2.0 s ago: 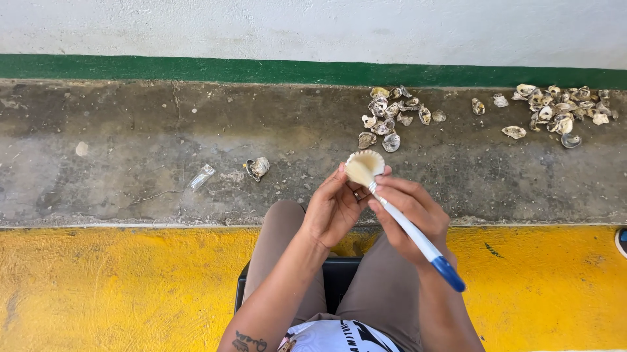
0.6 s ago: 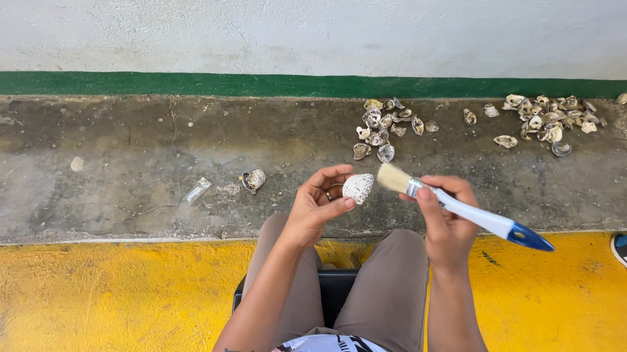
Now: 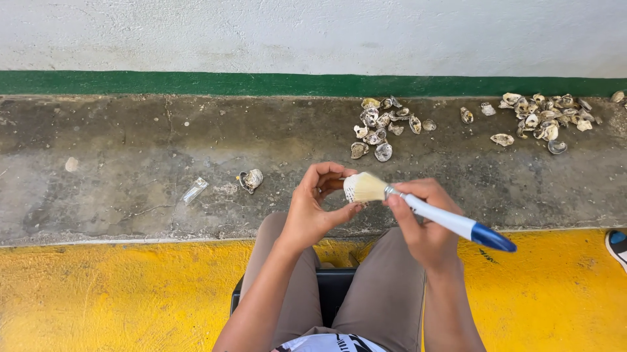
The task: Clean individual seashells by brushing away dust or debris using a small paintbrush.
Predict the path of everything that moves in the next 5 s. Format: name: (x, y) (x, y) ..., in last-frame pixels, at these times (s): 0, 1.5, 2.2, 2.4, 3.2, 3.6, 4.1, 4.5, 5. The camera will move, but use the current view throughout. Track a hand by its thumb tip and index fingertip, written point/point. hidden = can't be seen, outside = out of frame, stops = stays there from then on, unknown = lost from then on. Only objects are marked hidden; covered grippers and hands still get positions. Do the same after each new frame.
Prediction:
white and blue paintbrush: (431, 212) (387, 215) (389, 217) (389, 216) (396, 197) (390, 196) (397, 194) (411, 195) (425, 188)
white ribbed cockle shell: (356, 189) (252, 178) (249, 194) stops
gray-brown oyster shell: (359, 150) (359, 150) (359, 150) (357, 147) (343, 159) (338, 155) (336, 153) (339, 147) (338, 144)
left hand: (361, 210)/(345, 169) (246, 187)/(246, 173) (357, 165)/(344, 155) (354, 170)/(348, 168) (340, 180)/(343, 175) stops
right hand: (393, 198)/(398, 191) (384, 206)/(375, 204) (383, 210)/(374, 208) (383, 210)/(375, 207) (371, 185)/(379, 179) (363, 184)/(370, 179) (371, 178)/(380, 171) (382, 180)/(392, 172) (393, 173)/(401, 165)

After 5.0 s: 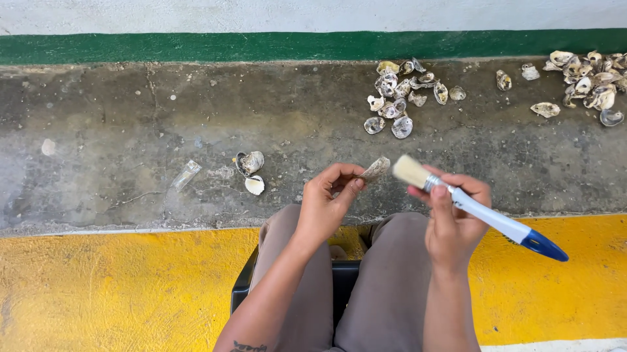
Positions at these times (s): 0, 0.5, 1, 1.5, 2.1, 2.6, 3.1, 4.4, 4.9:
white and blue paintbrush: (478, 209) (441, 223) (444, 227) (433, 226) (431, 234) (433, 236) (424, 240) (432, 222) (436, 216)
gray-brown oyster shell: (376, 170) (370, 166) (366, 176) (352, 175) (357, 173) (364, 172) (362, 172) (368, 173) (370, 173)
left hand: (360, 183)/(363, 176) (356, 179)/(356, 170) (364, 179)/(364, 166) (341, 189)/(359, 156) (342, 168)/(365, 152) (343, 170)/(360, 156) (340, 169)/(355, 154) (350, 177)/(358, 160) (349, 174)/(358, 157)
right hand: (436, 187)/(446, 176) (408, 200)/(419, 190) (406, 202)/(419, 193) (393, 200)/(406, 192) (388, 202)/(404, 195) (389, 204)/(405, 196) (380, 206)/(397, 199) (393, 199)/(405, 190) (394, 197)/(403, 188)

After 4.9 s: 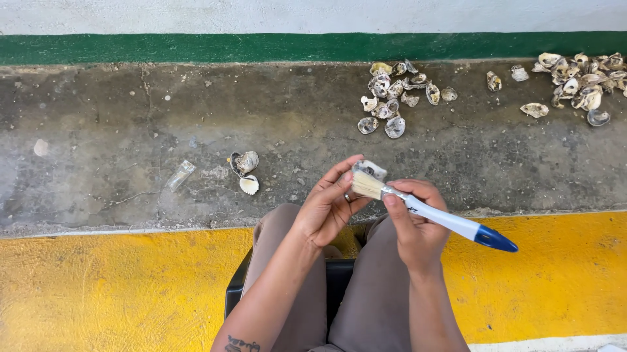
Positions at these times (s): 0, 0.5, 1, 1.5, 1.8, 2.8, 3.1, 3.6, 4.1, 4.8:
white and blue paintbrush: (434, 214) (432, 214) (458, 214) (444, 219) (417, 230) (426, 216) (456, 221) (444, 219) (454, 213) (449, 220)
gray-brown oyster shell: (369, 172) (359, 174) (355, 173) (360, 173) (356, 177) (363, 174) (357, 168) (359, 174) (367, 185) (368, 185)
left hand: (348, 173)/(357, 156) (349, 181)/(349, 163) (340, 174)/(344, 161) (338, 174)/(345, 174) (340, 174)/(347, 179) (341, 176)/(346, 183) (336, 176)/(341, 177) (341, 181)/(345, 180) (350, 187)/(355, 185) (362, 198)/(361, 189)
right hand: (393, 195)/(402, 187) (393, 191)/(404, 184) (414, 187)/(429, 181) (405, 189)/(421, 186) (381, 201)/(398, 195) (387, 197)/(397, 190) (413, 195)/(423, 189) (404, 198)/(408, 190) (431, 188)/(435, 176) (424, 200)/(425, 188)

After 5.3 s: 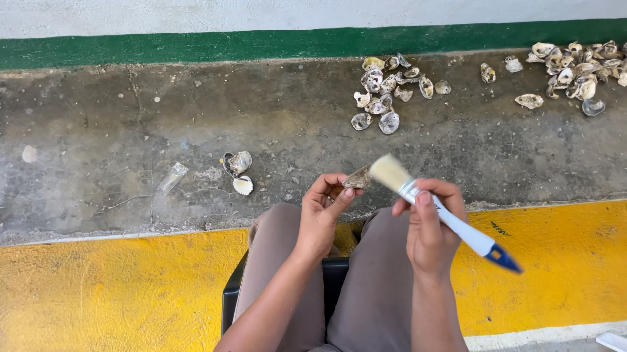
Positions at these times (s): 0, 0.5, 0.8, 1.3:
white and blue paintbrush: (445, 213) (427, 212) (418, 211) (424, 217)
gray-brown oyster shell: (358, 178) (353, 175) (354, 176) (344, 171)
left hand: (352, 192)/(349, 182) (347, 189)/(346, 179) (346, 189)/(346, 180) (333, 184)/(333, 174)
right hand: (423, 196)/(421, 189) (405, 199)/(408, 187) (394, 190)/(408, 180) (398, 199)/(402, 191)

